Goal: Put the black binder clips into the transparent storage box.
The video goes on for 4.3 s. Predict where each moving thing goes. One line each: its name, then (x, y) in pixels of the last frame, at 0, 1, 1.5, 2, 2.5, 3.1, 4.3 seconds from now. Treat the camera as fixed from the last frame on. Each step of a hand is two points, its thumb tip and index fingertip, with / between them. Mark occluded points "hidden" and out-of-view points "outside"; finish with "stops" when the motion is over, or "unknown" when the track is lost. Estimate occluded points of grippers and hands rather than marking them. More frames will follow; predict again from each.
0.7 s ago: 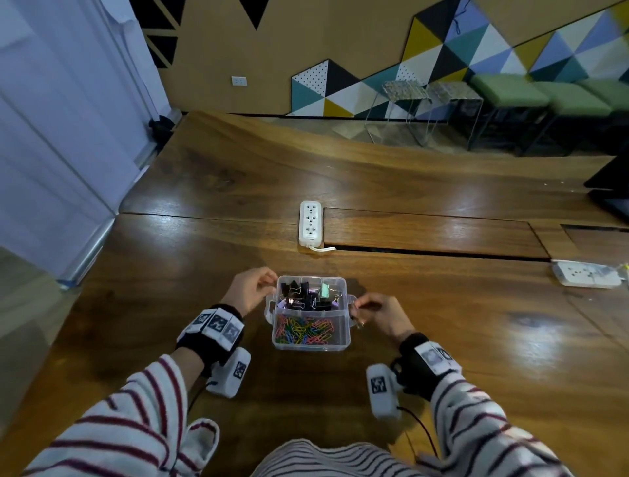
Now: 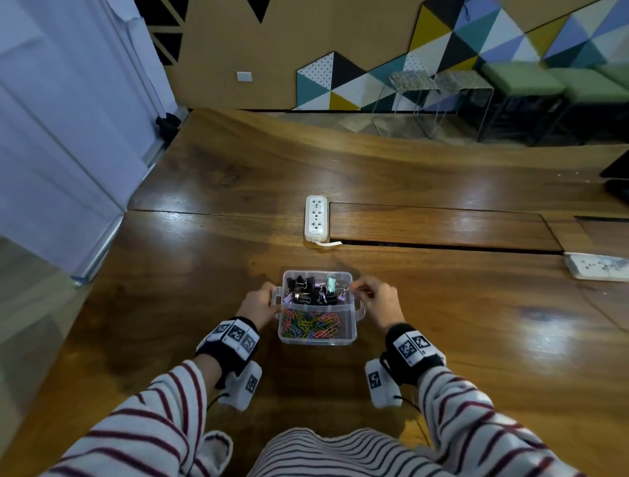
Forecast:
transparent storage box with clips: (317, 308) (311, 341) (311, 340) (310, 341) (310, 340) (309, 339) (311, 332)
left hand: (286, 303)/(280, 296) (273, 348)/(272, 334) (272, 348)/(273, 332) (272, 348)/(274, 332) (273, 346)/(273, 331) (272, 345)/(274, 331) (273, 334)/(271, 330)
right hand: (355, 291)/(351, 285) (315, 380)/(298, 361) (299, 382)/(279, 360) (315, 358)/(301, 345) (326, 337)/(317, 320) (336, 344)/(312, 320) (345, 339)/(347, 344)

